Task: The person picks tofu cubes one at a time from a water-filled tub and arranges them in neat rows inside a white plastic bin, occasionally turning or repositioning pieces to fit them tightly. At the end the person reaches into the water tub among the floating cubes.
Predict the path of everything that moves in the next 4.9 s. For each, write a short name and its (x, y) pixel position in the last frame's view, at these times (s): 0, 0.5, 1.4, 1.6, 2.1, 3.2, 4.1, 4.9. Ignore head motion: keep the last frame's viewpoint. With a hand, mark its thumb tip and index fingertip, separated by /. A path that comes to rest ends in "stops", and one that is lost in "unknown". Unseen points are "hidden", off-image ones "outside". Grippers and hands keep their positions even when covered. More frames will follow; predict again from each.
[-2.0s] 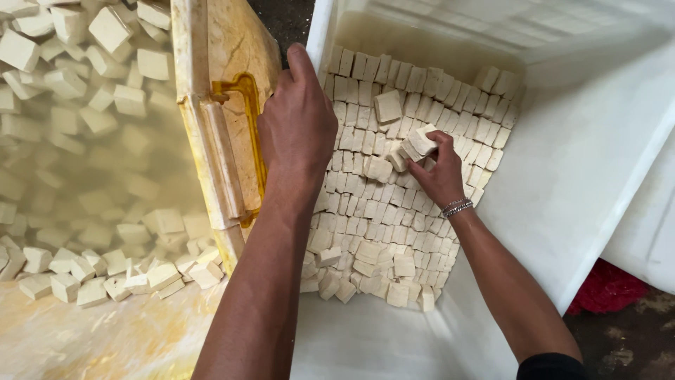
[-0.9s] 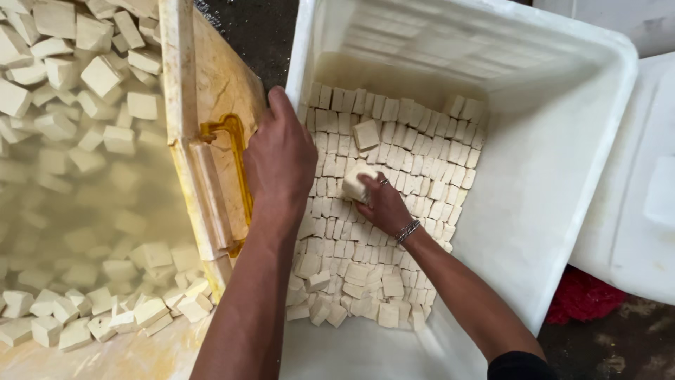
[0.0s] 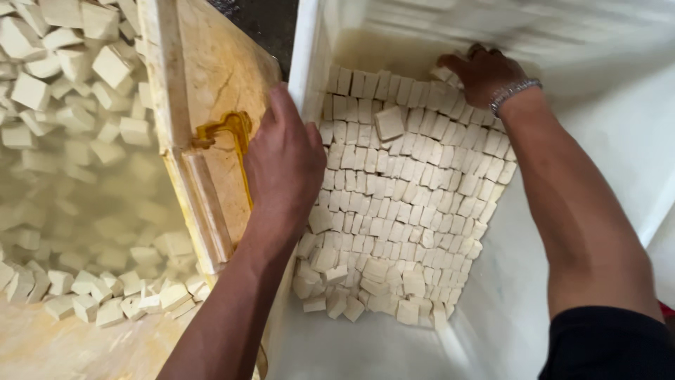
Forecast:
handful of tofu cubes: (448, 74) (441, 62) (455, 80) (455, 80) (455, 80) (455, 80) hidden hidden
handful of tofu cubes: hidden hidden hidden hidden hidden (371, 265) (388, 223) (394, 67)
left hand: (309, 122)/(283, 91) (312, 124)/(283, 96) (310, 115)/(298, 93) (310, 113)/(301, 89) (311, 116)/(296, 79) (314, 110)/(321, 106) (317, 107)/(309, 79) (313, 112)/(301, 101)
right hand: (460, 88)/(439, 62) (428, 73)/(438, 52) (380, 125)/(396, 108) (349, 210)/(348, 206) (325, 225)/(316, 214) (381, 275)/(377, 247) (401, 231)/(413, 193) (409, 76)/(389, 54)

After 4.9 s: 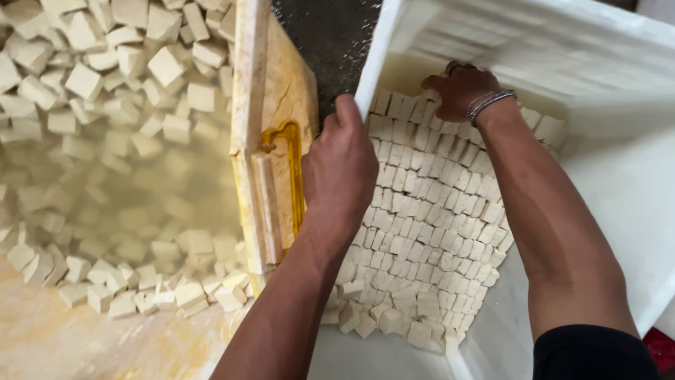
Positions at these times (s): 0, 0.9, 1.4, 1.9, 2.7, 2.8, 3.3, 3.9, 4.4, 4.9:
tofu cube: hidden hidden (411, 143) (403, 110) stops
left hand: (357, 130)/(347, 118) (363, 130)/(363, 107) (359, 129)/(357, 112) (352, 127)/(345, 96) (352, 128)/(353, 112) (353, 129)/(352, 110) (359, 127)/(364, 124) stops
right hand: (439, 105)/(422, 82) (352, 300)/(351, 286) (340, 292)/(341, 282) (312, 315)/(309, 280) (330, 272)/(331, 262) (349, 274)/(350, 260) (358, 303)/(352, 300) (394, 262)/(405, 249) (388, 260)/(380, 251) (388, 248)/(377, 233)

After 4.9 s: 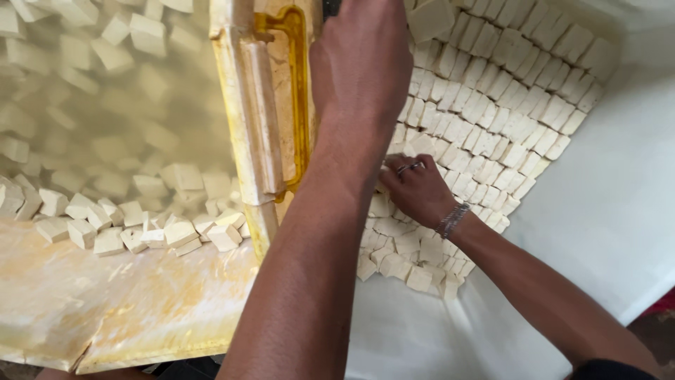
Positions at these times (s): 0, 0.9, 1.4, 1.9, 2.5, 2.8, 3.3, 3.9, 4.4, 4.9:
handful of tofu cubes: (406, 153) (403, 155) (383, 157) (384, 155) (419, 105) (469, 36) outside outside hidden hidden
left hand: (380, 31)/(383, 21) (373, 29)/outside (369, 21)/outside (373, 20)/outside (370, 20)/outside (375, 21)/outside (374, 27)/(369, 5) (381, 31)/(365, 13) (379, 33)/(366, 12) (380, 26)/(366, 8)
right hand: (393, 189)/(382, 173) (386, 215)/(365, 214) (395, 172)/(370, 172) (401, 161)/(369, 163) (407, 123)/(427, 82) (443, 48)/(500, 17) outside outside outside outside

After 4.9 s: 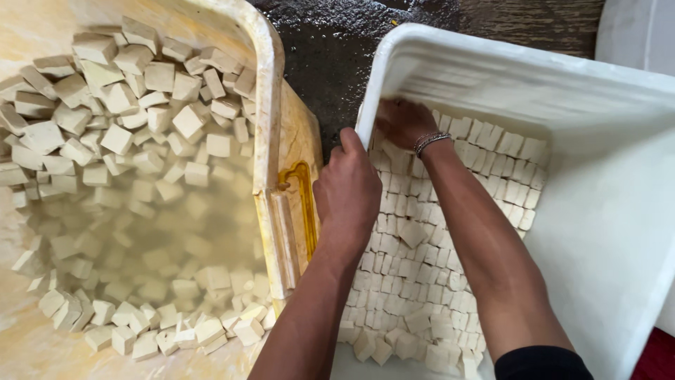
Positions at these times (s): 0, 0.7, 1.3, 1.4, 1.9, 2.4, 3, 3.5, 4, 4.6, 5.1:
white plastic bin: (464, 232) (454, 248) (440, 226) (440, 231) (452, 243) (462, 250) (458, 265) (456, 247) (453, 240) stops
left hand: (362, 158)/(351, 148) (354, 148)/(345, 119) (390, 333)/(381, 299) (393, 332)/(385, 297) (389, 342)/(388, 316) (379, 360)/(382, 344) outside (355, 379)/(352, 368) outside (331, 371)/(328, 373) (327, 349)/(318, 339)
right hand: (376, 120)/(377, 107) (439, 267)/(453, 253) (411, 365)/(420, 318) (411, 374)/(419, 325) outside/(418, 379) outside outside outside outside outside (379, 370)/(384, 355)

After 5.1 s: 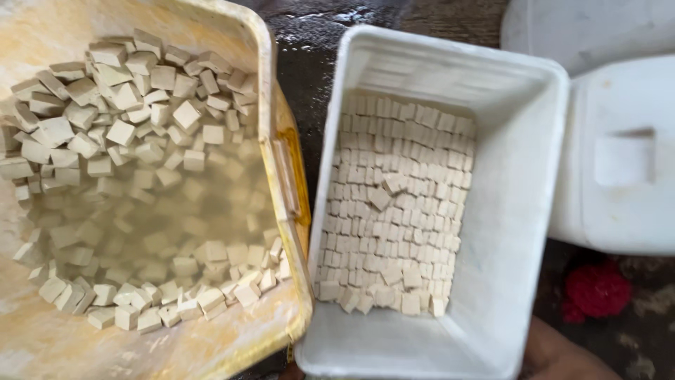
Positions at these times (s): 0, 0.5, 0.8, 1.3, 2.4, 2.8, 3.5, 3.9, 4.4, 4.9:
tofu cube: (380, 197) (380, 197) (380, 197) (380, 197) (380, 197) (378, 210) (492, 108) (486, 107) (470, 115) (459, 116)
yellowish bucket with black plastic bag: outside (333, 374) outside outside stops
left hand: (315, 322)/(306, 318) (312, 336)/(308, 330) (313, 343)/(311, 342) (343, 262)/(346, 256) (368, 242)/(357, 234) (353, 210)/(365, 203) (447, 133)/(447, 119) (478, 146)/(462, 130) (476, 159)/(466, 138) (477, 155)/(467, 133)
right hand: (364, 333)/(367, 323) (348, 364)/(346, 356) outside (421, 311)/(430, 286) (392, 200)/(391, 187) (377, 227)/(377, 208) (491, 136)/(484, 110) (498, 127)/(477, 115) (468, 133)/(465, 124) (458, 137)/(453, 124)

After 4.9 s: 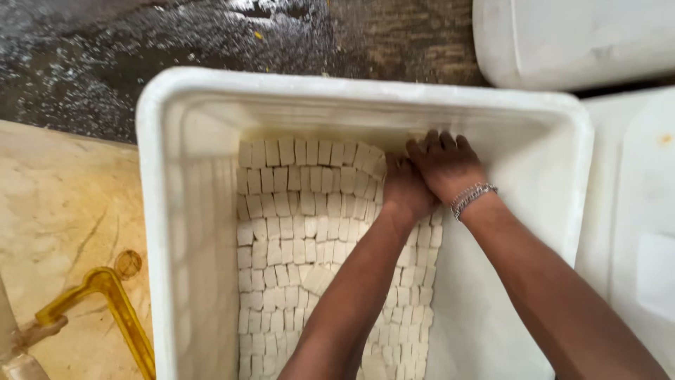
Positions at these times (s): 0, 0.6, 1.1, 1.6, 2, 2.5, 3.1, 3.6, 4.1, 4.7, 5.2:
tofu cube: (317, 279) (317, 279) (317, 279) (371, 234) (408, 204) hidden hidden hidden hidden hidden hidden
tofu cube: hidden hidden hidden hidden hidden hidden hidden hidden (305, 164) (283, 203) (283, 203)
left hand: (445, 186)/(430, 154) (441, 180)/(431, 160) (375, 151)/(362, 148) (385, 164)/(371, 148) (386, 180)/(379, 149) (384, 194)/(377, 163) (355, 235)/(353, 228) outside/(300, 366) (310, 365)/(293, 343) (303, 331)/(300, 325) (338, 359)/(338, 350)
right hand: (420, 163)/(412, 144) (438, 160)/(424, 153) (386, 187)/(386, 179) (310, 316)/(301, 295) (396, 213)/(405, 196) (397, 148)/(402, 143) (379, 285)/(378, 285) (364, 350)/(373, 329) outside/(313, 358) (328, 375)/(319, 357) (354, 307)/(360, 276)

